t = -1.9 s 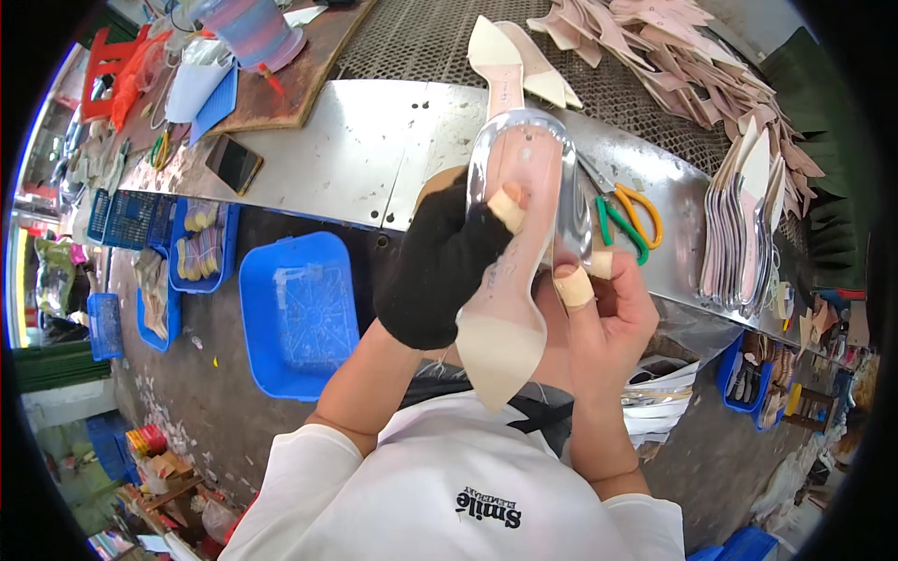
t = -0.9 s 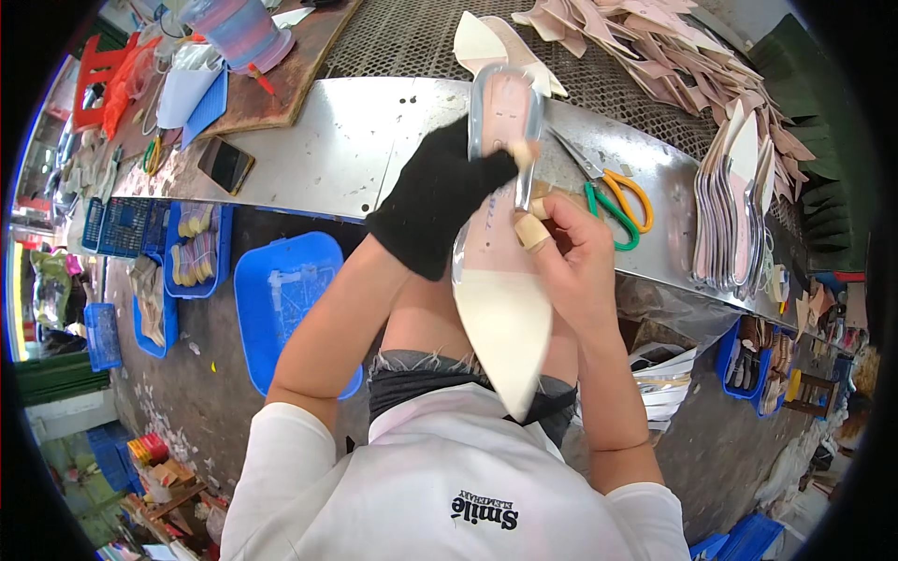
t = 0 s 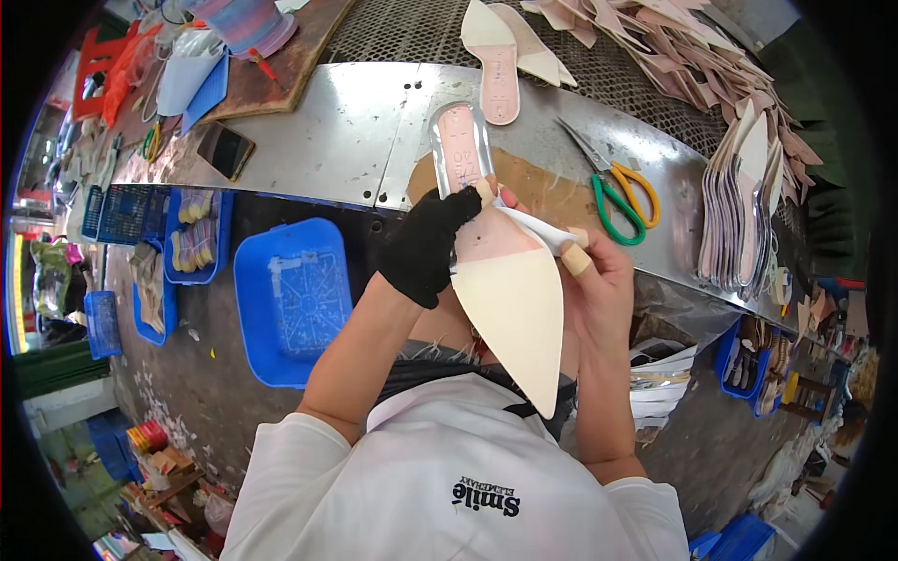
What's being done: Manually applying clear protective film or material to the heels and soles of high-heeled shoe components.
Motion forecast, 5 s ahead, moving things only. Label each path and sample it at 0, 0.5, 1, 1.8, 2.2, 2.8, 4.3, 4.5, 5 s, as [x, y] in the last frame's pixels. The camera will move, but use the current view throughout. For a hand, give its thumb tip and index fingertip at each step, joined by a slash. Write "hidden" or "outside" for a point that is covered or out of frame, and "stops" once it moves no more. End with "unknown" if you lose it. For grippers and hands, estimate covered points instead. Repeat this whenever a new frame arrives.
pink and cream insole with silver edging: [494, 245] [481, 245] [492, 232] [519, 265] [505, 263] [506, 285] [527, 222] [539, 222] [546, 220]
left hand: [482, 182]/[497, 195] [477, 174]/[487, 185] [517, 213]/[507, 209] [538, 244]/[507, 239] [528, 262]/[517, 247] [477, 271]/[549, 260] [510, 254]/[514, 213] [507, 260]/[515, 219] [494, 266]/[508, 222]
right hand: [562, 246]/[558, 233] [563, 310]/[552, 279] [518, 250]/[537, 263] [591, 138]/[582, 173] [571, 189]/[584, 146] [619, 140]/[569, 160] [562, 127]/[607, 92] [576, 116]/[621, 83] [622, 99]/[615, 106]

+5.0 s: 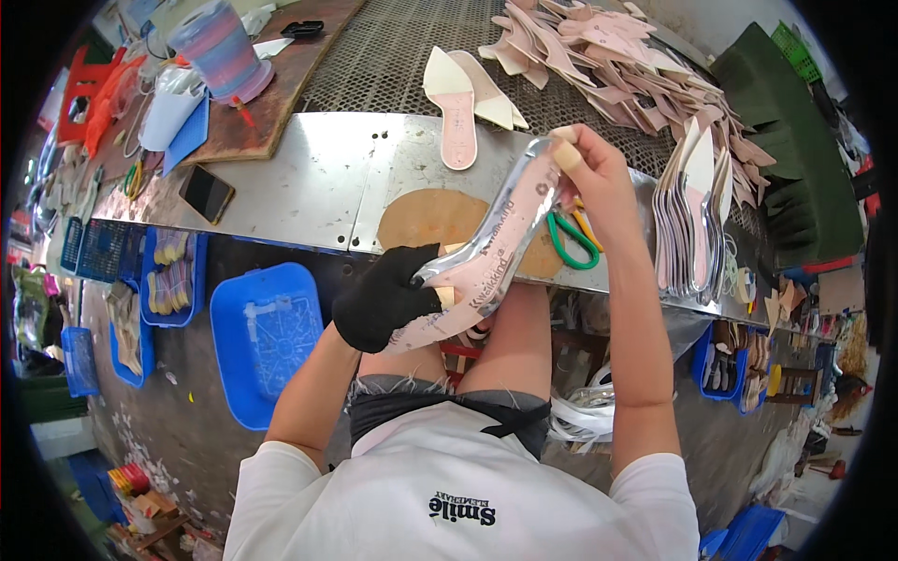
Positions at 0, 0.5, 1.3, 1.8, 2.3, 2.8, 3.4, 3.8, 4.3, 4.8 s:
pink and cream insole with silver edging: [491, 255] [443, 263] [513, 224] [572, 183] [702, 236] stops
bundle of white and silver strips: [586, 410] [586, 410] [586, 410] [586, 410] [586, 410] [641, 390] [694, 399] [699, 392] [688, 381] [672, 381]
left hand: [452, 296]/[463, 259] [410, 229]/[454, 232] [492, 218]/[493, 222] [575, 183]/[573, 188] [534, 280]/[536, 272] [537, 319]/[542, 312] [636, 390]/[637, 386] [665, 397]/[661, 385] [651, 385]/[640, 376] [609, 398]/[613, 393]
right hand: [552, 147]/[548, 153] [516, 206]/[506, 195] [544, 224]/[533, 227] [607, 257]/[638, 222] [729, 253]/[734, 256] [574, 389]/[574, 381] [674, 410]/[679, 390] [678, 389]/[681, 374] [673, 375]/[682, 370] [669, 364]/[682, 357]

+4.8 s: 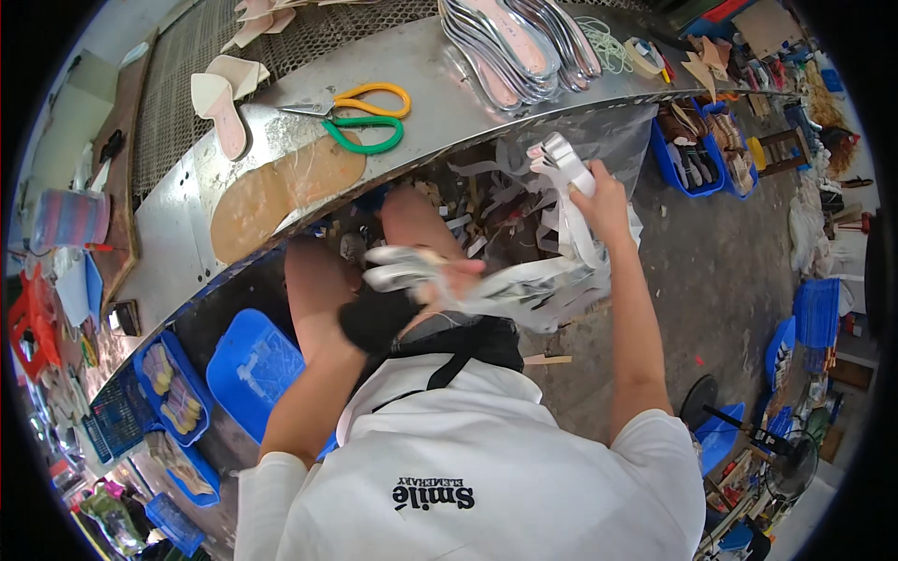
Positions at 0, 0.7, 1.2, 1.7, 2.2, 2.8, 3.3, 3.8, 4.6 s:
bundle of white and silver strips: [575, 210] [546, 250] [507, 310] stops
long white and silver edging strip: [470, 285] [241, 360] [208, 349] [158, 334] [222, 310] [210, 406] [278, 336] [207, 361] [151, 382]
small bunch of white and silver strips: hidden [313, 363] [231, 393] [194, 360] [437, 350] [280, 374] [642, 232] [615, 248] [560, 263]
left hand: [426, 296]/[444, 281] [74, 372]/[81, 384] [193, 307]/[186, 294] [132, 322]/[138, 300] [137, 344]/[138, 332] [145, 462]/[131, 418] [120, 389]/[129, 381] [101, 378]/[106, 338] [62, 418]/[65, 394]
right hand: [573, 189]/[588, 172] [533, 227]/[539, 203] [282, 294]/[286, 281] [189, 271]/[186, 243] [737, 195]/[719, 152] [359, 263]/[355, 259] [801, 247]/[800, 245] [718, 194]/[727, 191] [586, 273]/[592, 264]

